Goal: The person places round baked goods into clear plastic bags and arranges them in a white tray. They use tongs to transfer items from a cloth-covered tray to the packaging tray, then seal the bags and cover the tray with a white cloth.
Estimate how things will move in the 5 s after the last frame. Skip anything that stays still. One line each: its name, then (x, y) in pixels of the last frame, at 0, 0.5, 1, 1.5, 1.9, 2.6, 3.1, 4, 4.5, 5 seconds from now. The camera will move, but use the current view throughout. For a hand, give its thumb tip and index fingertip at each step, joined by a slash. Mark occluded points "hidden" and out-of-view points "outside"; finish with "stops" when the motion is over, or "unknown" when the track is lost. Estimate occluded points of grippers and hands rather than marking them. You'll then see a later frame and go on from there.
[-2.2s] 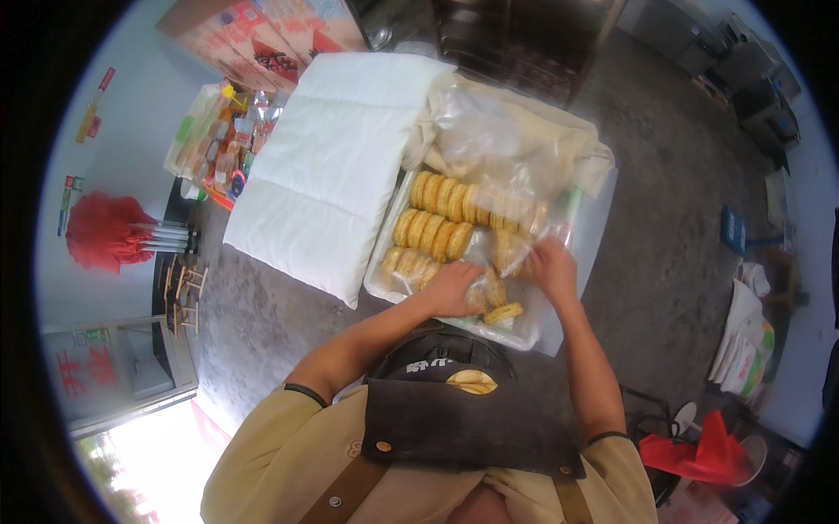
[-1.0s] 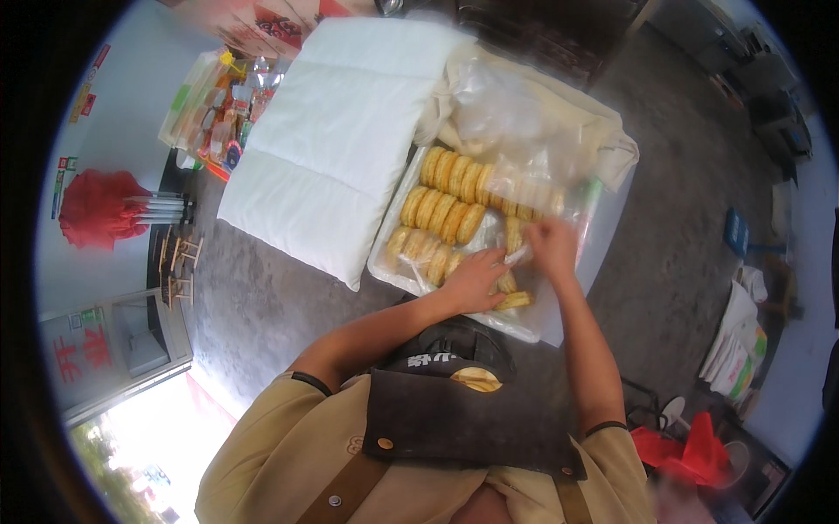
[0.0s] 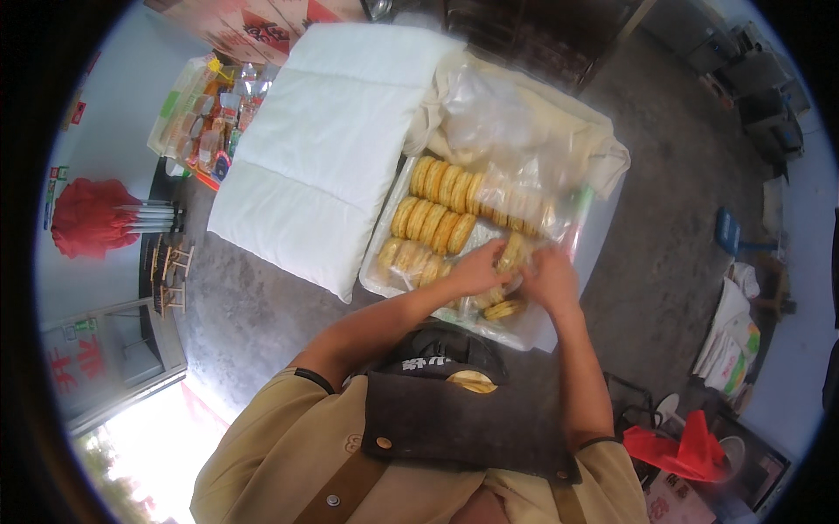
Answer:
clear bag of pastries: (511, 266) (508, 264) (506, 265) (502, 283) (509, 268) hidden hidden (522, 258) stops
clear plastic bag: (522, 191) (522, 191) (522, 191) (522, 191) (520, 193) (503, 301) (469, 287) (468, 294) (473, 294) (454, 243)
round golden pastry: (503, 309) (503, 309) (512, 310) (473, 246) (474, 238) hidden hidden hidden hidden hidden
left hand: (507, 274)/(501, 242) (478, 290)/(482, 272) (470, 302)/(478, 285) (475, 313)/(483, 301) (479, 287)/(482, 274) (487, 274)/(493, 235) (446, 261)/(440, 227) (429, 254)/(432, 263) (452, 269)/(449, 266) (417, 236)/(421, 236)
right hand: (527, 266)/(537, 251) (538, 268)/(539, 259) (538, 310)/(527, 298) (498, 238)/(483, 226) (542, 227)/(546, 216) (486, 261)/(489, 269) (516, 222)/(471, 238) (495, 284)/(508, 292) (484, 265)/(488, 271) (435, 226)/(428, 232)

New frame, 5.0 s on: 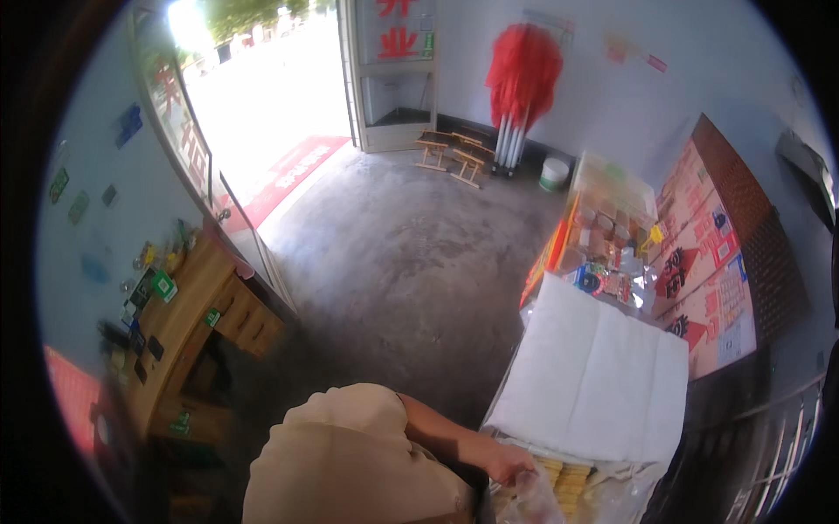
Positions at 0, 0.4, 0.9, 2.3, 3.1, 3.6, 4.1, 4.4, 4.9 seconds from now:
clear plastic bag: (531, 500) (523, 511) (508, 504) (522, 496) (523, 501) (553, 513) (536, 503) (538, 510) (548, 514)
left hand: (536, 473)/(537, 477) (518, 465)/(526, 469) (519, 466)/(523, 459) (527, 501)/(538, 483) (546, 496)/(540, 483) (564, 493)/(564, 487) (536, 470)/(532, 464) (527, 472)/(534, 470) (549, 485)/(549, 482)
right hand: (539, 482)/(533, 476) outside (479, 523)/outside (519, 497)/(516, 504) (536, 506)/(529, 497) outside outside outside outside

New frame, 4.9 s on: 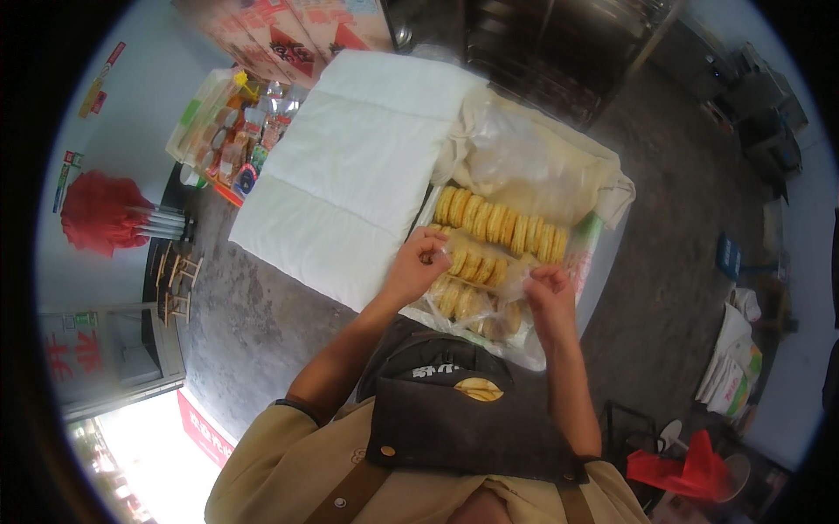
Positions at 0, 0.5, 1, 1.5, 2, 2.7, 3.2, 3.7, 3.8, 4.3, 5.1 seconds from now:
clear plastic bag: (482, 266) (483, 270) (476, 263) (469, 261) (474, 262) (465, 267) (501, 259) (534, 292) (535, 290) (533, 277) (527, 278)
left hand: (448, 255)/(446, 253) (473, 253)/(477, 262) (472, 244)/(477, 261) (465, 240)/(472, 245) (452, 275)/(464, 269) (456, 264)/(462, 262) (461, 252)/(467, 241) (529, 289)/(518, 268) (530, 285)/(518, 270) (519, 301)/(517, 281) (519, 291)/(514, 280)
right hand: (526, 278)/(535, 271) (472, 237)/(477, 227) (477, 253)/(485, 253) (480, 265)/(487, 264) (491, 238)/(493, 246) (475, 273)/(476, 265) (528, 276)/(530, 269) (549, 337)/(549, 340) (551, 330)/(552, 334) (545, 314)/(550, 304) (543, 292)/(559, 275)

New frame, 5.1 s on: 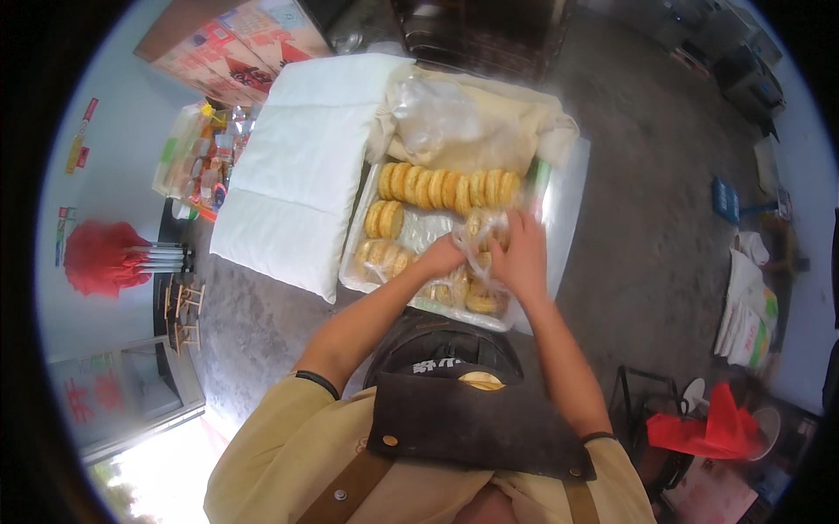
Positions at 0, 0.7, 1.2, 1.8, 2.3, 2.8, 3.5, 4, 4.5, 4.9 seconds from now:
clear plastic bag: hidden hidden hidden (516, 298) (553, 150) (471, 179) (389, 226) (378, 190) (388, 254) (400, 301)
left hand: (477, 253)/(474, 244) (295, 276)/(305, 274) (334, 307)/(339, 313) (333, 339)/(335, 342) (323, 344)/(325, 349) (367, 253)/(349, 210) (382, 200)/(394, 192) (380, 216)/(383, 207) (352, 208)/(347, 214) (382, 275)/(384, 272)
right hand: (495, 246)/(510, 227) (465, 238)/(476, 211) (569, 347)/(568, 347) (521, 309)/(522, 310) (555, 148)/(564, 134) (446, 143)/(455, 141) (455, 206)/(435, 206) (388, 194)/(394, 207) (444, 266)/(452, 274) (427, 269)/(416, 278)

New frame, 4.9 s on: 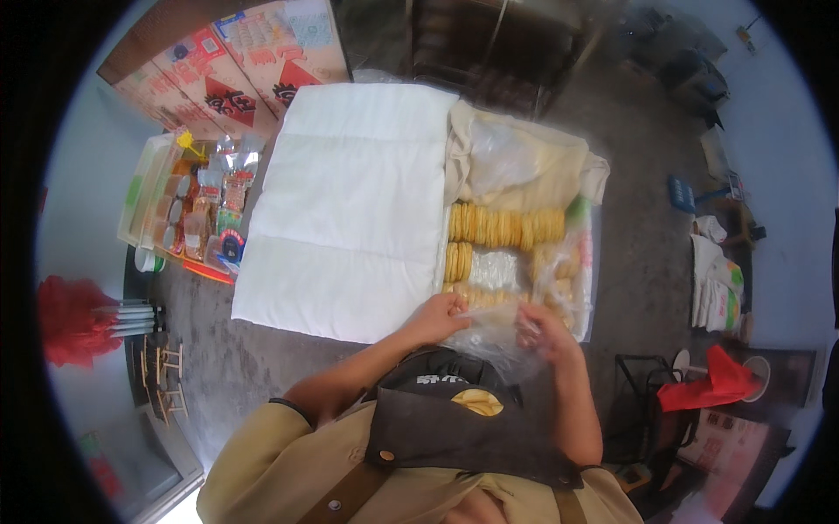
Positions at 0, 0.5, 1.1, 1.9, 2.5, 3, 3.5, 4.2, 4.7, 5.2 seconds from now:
clear plastic bag: (496, 338) (479, 284) (453, 270) (484, 261) (489, 267) (489, 273) (474, 267) (478, 261) (480, 258) (482, 267)
stack of clear plastic bags: (502, 156) (502, 156) (502, 156) (502, 156) (502, 156) (502, 156) (502, 156) (486, 172) (484, 179) (484, 179)
left hand: (468, 317)/(466, 313) (430, 299)/(436, 291) (466, 270)/(438, 268) (435, 258)/(442, 242) (420, 272)/(419, 268) (450, 254)/(456, 257) (435, 284)/(438, 283) (442, 288)/(441, 285) (452, 281)/(453, 276) (454, 266)/(455, 268)
right hand: (522, 305)/(514, 315) (508, 269)/(504, 255) (454, 255)/(447, 253) (510, 243)/(493, 240) (531, 252)/(532, 256) (530, 269)/(531, 272) (562, 163)/(575, 141) (540, 237)/(533, 228) (496, 178)/(494, 162) (522, 187)/(509, 176)

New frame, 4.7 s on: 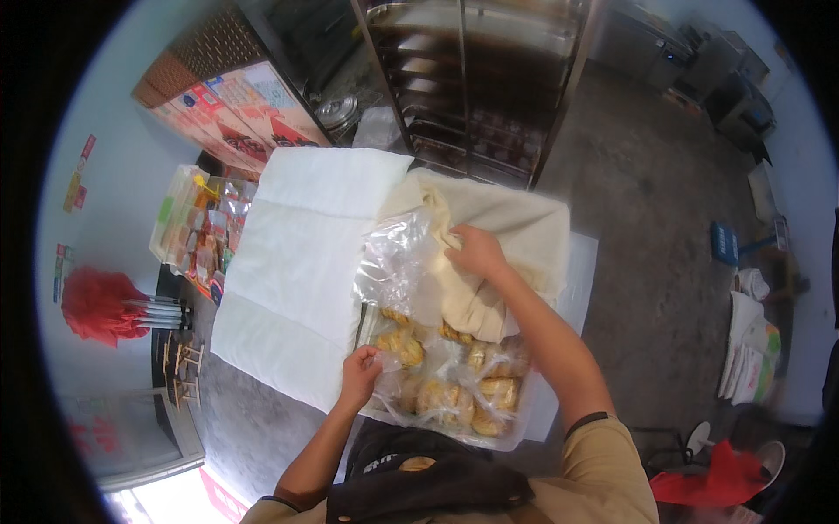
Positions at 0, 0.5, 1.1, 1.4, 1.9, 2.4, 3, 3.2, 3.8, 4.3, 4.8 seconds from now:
white quilted cover: (305, 269) (305, 269) (305, 269) (312, 273) (287, 270) (261, 249) (229, 257) stops
beige cloth: (488, 249) (482, 250) (458, 264) stops
cream cloth: hidden hidden hidden hidden (276, 314) (276, 314) (276, 314) (276, 314) (289, 311) (273, 311) (300, 253)
metal tongs: hidden hidden hidden (510, 226) (632, 250) (406, 352) (352, 346) (335, 355) (333, 366) (364, 260) (481, 232)
left hand: (381, 362)/(382, 358) (383, 349)/(384, 350) (338, 391)/(326, 383) (305, 373)/(315, 364) (276, 324)/(266, 319) (317, 323)/(339, 297) (338, 372)/(352, 356) (336, 394)/(352, 382) (251, 336)/(251, 329) (233, 304)/(232, 304) (237, 213)/(233, 201)
right hand: (449, 252)/(454, 231) (474, 267)/(463, 252) (493, 255)/(495, 245) (538, 224)/(532, 218) (654, 318)/(660, 300) (384, 417)/(389, 389) (347, 395)/(352, 370) (359, 379)/(346, 355) (353, 363)/(350, 355) (356, 318)/(365, 315) (442, 242)/(449, 245)

